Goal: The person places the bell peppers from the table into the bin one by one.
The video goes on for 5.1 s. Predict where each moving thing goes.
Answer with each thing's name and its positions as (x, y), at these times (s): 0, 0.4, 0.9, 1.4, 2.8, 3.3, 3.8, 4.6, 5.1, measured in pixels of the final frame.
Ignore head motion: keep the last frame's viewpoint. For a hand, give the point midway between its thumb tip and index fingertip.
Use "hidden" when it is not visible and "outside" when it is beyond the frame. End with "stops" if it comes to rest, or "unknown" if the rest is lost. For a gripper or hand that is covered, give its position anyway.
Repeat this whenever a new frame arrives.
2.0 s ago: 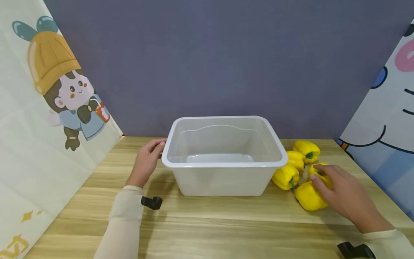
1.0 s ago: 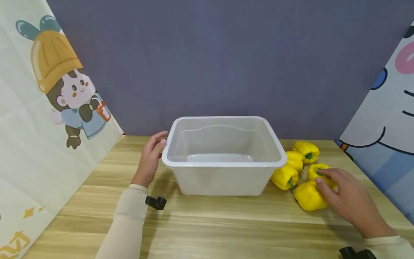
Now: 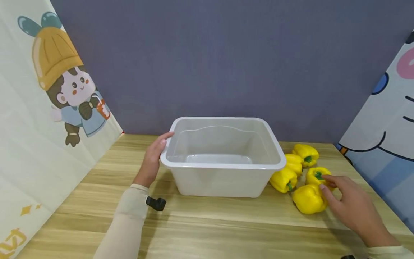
right hand: (325, 183) (325, 184) (333, 183) (335, 187) (335, 189) (334, 189) (333, 190) (331, 191) (329, 192)

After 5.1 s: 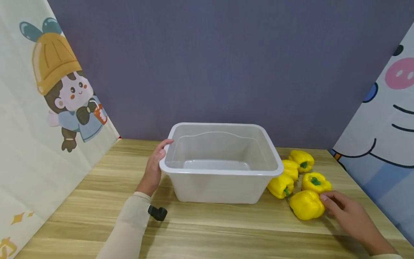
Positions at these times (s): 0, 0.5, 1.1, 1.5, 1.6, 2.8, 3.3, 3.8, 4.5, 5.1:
right hand: (325, 197) (323, 199) (322, 201) (322, 202) (321, 202) (319, 202) (316, 204) (314, 205) (313, 206) (311, 207)

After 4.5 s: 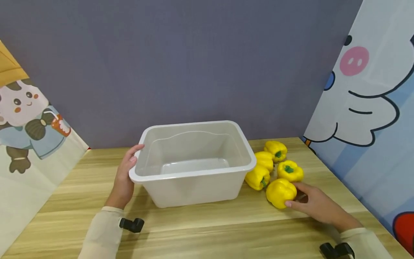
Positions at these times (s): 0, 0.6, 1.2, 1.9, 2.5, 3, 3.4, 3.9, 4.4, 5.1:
yellow bell pepper: (281, 194) (281, 194) (281, 194) (283, 194) (286, 193) (287, 192) (289, 191) (289, 190) (291, 188) (293, 187)
right hand: (289, 194) (288, 196) (287, 197) (288, 195) (291, 194) (293, 191) (295, 189) (296, 189) (298, 186) (300, 185)

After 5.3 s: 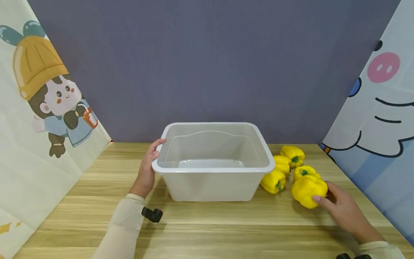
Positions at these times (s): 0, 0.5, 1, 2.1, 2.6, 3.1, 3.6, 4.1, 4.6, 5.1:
yellow bell pepper: (309, 191) (310, 190) (310, 189) (311, 187) (311, 186) (308, 185) (306, 185) (303, 185) (303, 180) (301, 174)
right hand: (317, 190) (319, 190) (319, 188) (321, 187) (321, 186) (318, 185) (317, 186) (313, 187) (312, 180) (311, 175)

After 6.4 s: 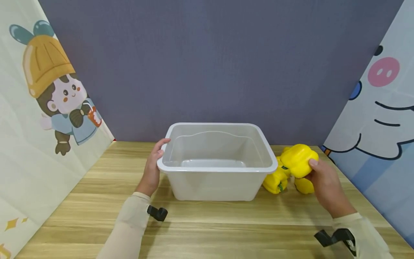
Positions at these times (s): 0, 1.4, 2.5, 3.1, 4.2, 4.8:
yellow bell pepper: (299, 160) (274, 130) (263, 117) (260, 116) (242, 109) (232, 111)
left hand: (166, 145) (168, 145) (176, 138) stops
right hand: (308, 160) (280, 126) (268, 113) (264, 112) (245, 106) (235, 109)

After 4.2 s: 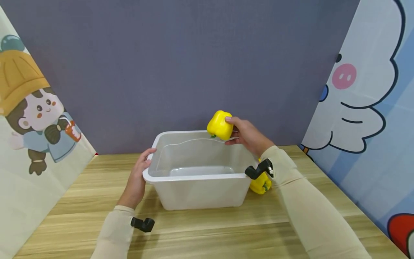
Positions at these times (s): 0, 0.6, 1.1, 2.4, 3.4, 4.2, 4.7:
yellow bell pepper: (221, 125) (210, 127) (201, 130) (193, 145) (193, 149) (192, 155) (194, 162)
right hand: (224, 121) (213, 124) (204, 128) (194, 144) (192, 148) (192, 156) (194, 162)

